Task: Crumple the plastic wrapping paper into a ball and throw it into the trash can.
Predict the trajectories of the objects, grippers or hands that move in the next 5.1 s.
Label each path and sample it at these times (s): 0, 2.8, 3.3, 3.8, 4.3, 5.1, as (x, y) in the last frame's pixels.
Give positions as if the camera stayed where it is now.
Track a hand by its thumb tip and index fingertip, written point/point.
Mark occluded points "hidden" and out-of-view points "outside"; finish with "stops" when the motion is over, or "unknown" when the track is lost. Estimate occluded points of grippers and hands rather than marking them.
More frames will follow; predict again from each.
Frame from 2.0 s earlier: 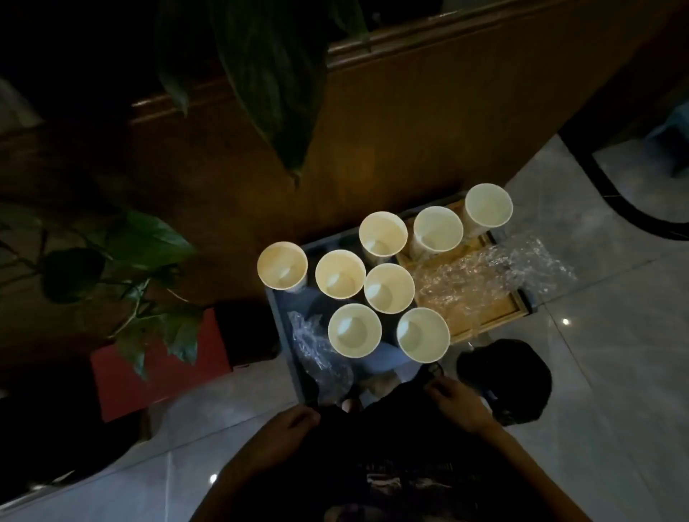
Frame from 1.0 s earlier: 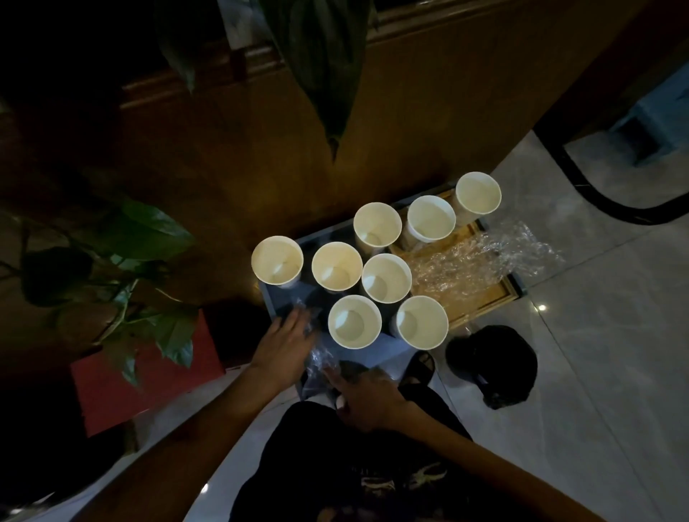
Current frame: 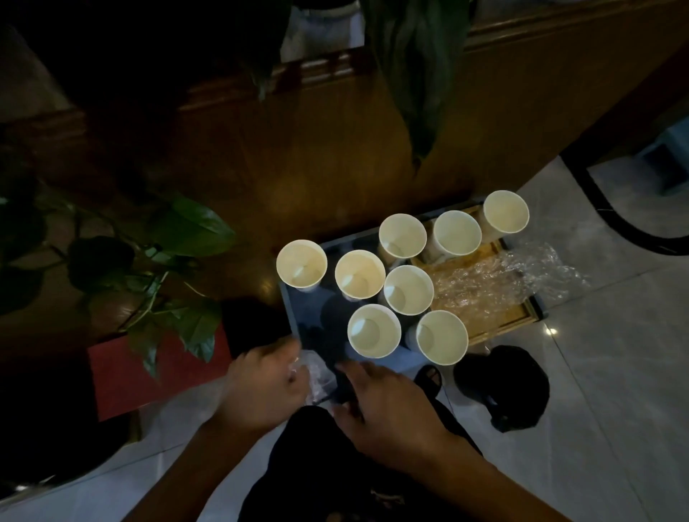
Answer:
small clear plastic wrap: (313, 375) hidden hidden hidden (527, 390) hidden
right hand: (331, 402)/(332, 360) (620, 357)/(614, 384) (567, 379)/(572, 363) (529, 385)/(521, 391) (530, 387)/(528, 388) (541, 409)/(546, 420)

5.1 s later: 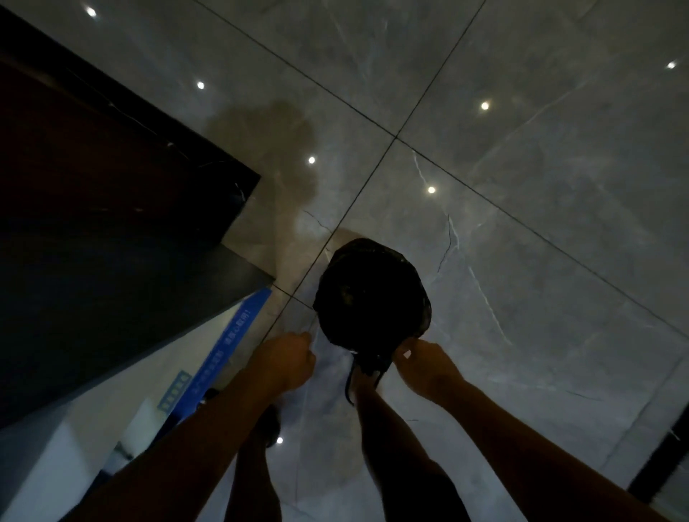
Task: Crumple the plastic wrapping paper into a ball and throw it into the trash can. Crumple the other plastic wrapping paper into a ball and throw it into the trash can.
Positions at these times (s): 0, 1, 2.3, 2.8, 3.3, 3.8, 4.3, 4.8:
large clear plastic wrap: hidden outside outside outside (16, 436) (36, 509) outside outside
left hand: (310, 351)/(308, 343) outside unknown
right hand: (395, 348)/(403, 368) outside unknown

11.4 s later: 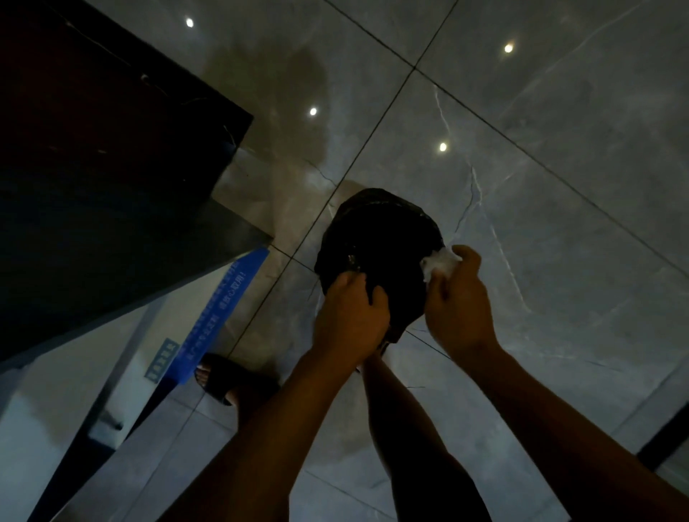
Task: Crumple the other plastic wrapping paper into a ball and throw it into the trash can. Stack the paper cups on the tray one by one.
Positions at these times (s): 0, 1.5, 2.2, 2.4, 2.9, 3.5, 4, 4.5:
large clear plastic wrap: (440, 264) (357, 252) stops
left hand: (374, 288)/(368, 280) (235, 415)/(234, 408) outside outside outside unknown
right hand: (437, 272)/(453, 252) (372, 374)/(392, 353) outside outside outside unknown

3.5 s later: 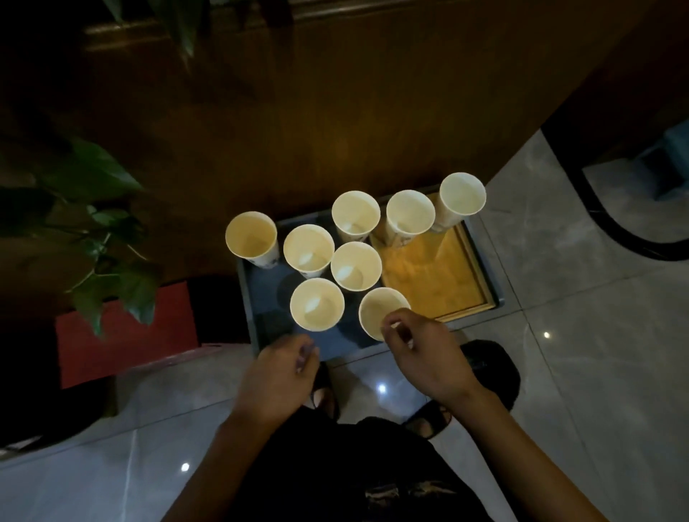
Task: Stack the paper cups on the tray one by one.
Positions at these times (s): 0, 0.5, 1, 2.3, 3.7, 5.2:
white printed paper cup: (317, 306) (317, 306) (322, 306) (327, 309) (324, 327) (383, 389)
white printed paper cup: (383, 314) (383, 314) (381, 312) (396, 325) (409, 315) (433, 321)
left hand: (314, 348)/(313, 349) (338, 331)/(313, 279) (343, 323)/(310, 277) (349, 324)/(325, 283) (359, 342)/(315, 308) (382, 336)/(383, 333)
right hand: (385, 329)/(384, 329) (367, 316)/(388, 278) (360, 336)/(377, 280) (395, 349)/(381, 302) (446, 269)/(421, 285) (435, 265)/(446, 301)

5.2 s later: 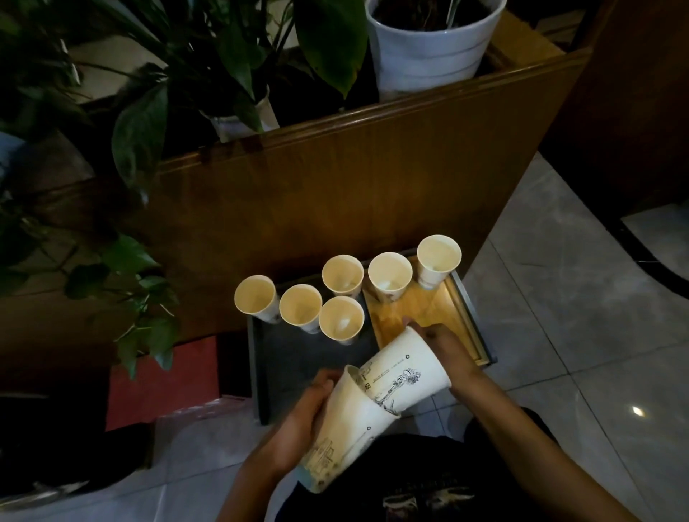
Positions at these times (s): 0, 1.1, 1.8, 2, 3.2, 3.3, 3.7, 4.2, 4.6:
white printed paper cup: (342, 433) (354, 443) (326, 421) (301, 421) (283, 387) (286, 385) (285, 378) (286, 398) (277, 398)
white printed paper cup: (402, 371) (379, 407) (335, 377) (310, 382) (291, 375) (293, 373) (292, 364) (294, 379) (290, 377)
white printed paper cup: (341, 321) (341, 321) (341, 321) (341, 321) (337, 318) (338, 319) (337, 320) (359, 330) (343, 318)
left hand: (339, 380)/(350, 381) (377, 405)/(383, 380) (358, 412)/(340, 368) (335, 417)/(319, 371) (299, 411)/(282, 366) (299, 410)/(284, 361) (296, 402)/(284, 353) (299, 415)/(288, 365) (296, 409)/(286, 358)
right hand: (401, 318)/(409, 352) (364, 341)/(383, 371) (313, 359)/(311, 343) (290, 355)/(288, 357) (322, 332)/(350, 291) (318, 336)/(351, 291) (318, 340)/(348, 283) (363, 294)/(365, 281) (359, 275)/(349, 272)

